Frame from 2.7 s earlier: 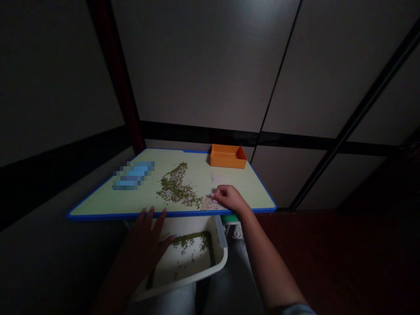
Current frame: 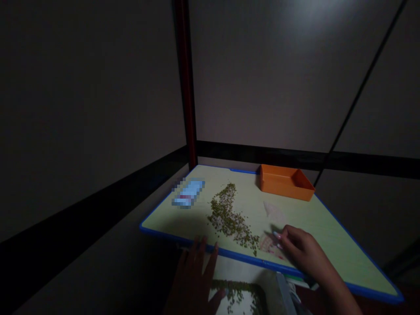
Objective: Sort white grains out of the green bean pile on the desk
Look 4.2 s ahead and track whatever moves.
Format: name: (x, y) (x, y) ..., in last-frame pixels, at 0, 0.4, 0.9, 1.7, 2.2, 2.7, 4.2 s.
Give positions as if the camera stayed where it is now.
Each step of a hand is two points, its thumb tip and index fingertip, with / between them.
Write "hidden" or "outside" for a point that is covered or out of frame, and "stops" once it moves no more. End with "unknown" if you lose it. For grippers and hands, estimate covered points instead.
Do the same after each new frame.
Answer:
left hand: (220, 289)/(219, 250) (221, 283)/(221, 246) (219, 269)/(221, 238) (222, 270)/(220, 238) (215, 269)/(219, 238) (217, 272)/(220, 240) (215, 273)/(218, 240)
right hand: (278, 235)/(285, 248) (278, 236)/(283, 247) (277, 229)/(282, 238) (275, 229)/(280, 239) (273, 229)/(278, 240) (282, 232)/(283, 241) (279, 233)/(282, 244)

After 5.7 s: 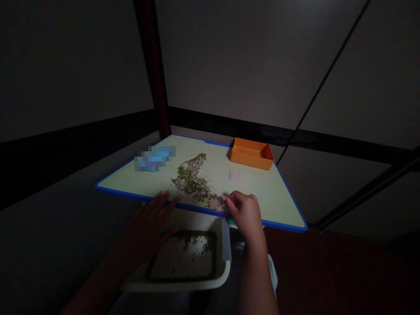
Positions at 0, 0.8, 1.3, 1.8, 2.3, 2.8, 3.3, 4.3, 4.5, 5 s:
clear pinkish plastic scraper: (219, 203) (220, 203) (223, 200) stops
left hand: (173, 225)/(177, 199) (174, 226)/(177, 200) (174, 225)/(177, 200) (172, 226)/(177, 200) (172, 226)/(176, 200) (173, 227)/(176, 200) (166, 218)/(170, 197) stops
right hand: (224, 196)/(227, 205) (226, 196)/(229, 203) (230, 193)/(231, 201) (236, 191)/(238, 202) (235, 192)/(237, 203) (234, 192)/(236, 203) stops

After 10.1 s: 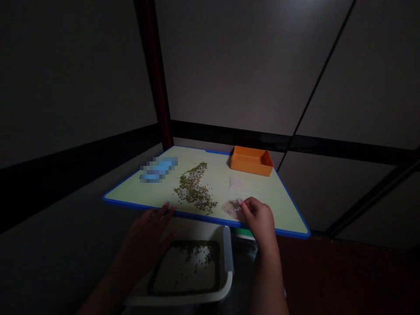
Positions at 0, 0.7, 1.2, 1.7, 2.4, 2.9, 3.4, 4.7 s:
clear pinkish plastic scraper: (232, 208) (232, 208) (230, 208) (245, 202) (224, 211) (225, 210) stops
right hand: (240, 201)/(241, 210) (240, 201)/(241, 210) (236, 201)/(238, 210) (254, 197)/(255, 208) (218, 216)/(226, 221) (225, 215)/(230, 219) (226, 209)/(231, 214) (225, 209)/(230, 215)

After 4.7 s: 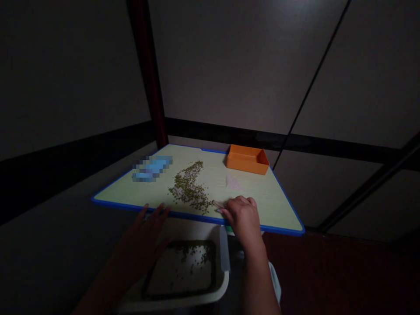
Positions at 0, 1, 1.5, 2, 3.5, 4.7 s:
clear pinkish plastic scraper: (220, 207) (218, 204) (221, 197) (216, 200) (221, 202) (215, 209)
right hand: (221, 208)/(226, 214) (221, 204)/(226, 210) (222, 200)/(223, 203) (222, 203)/(222, 206) (229, 199)/(224, 197) (224, 205)/(218, 202)

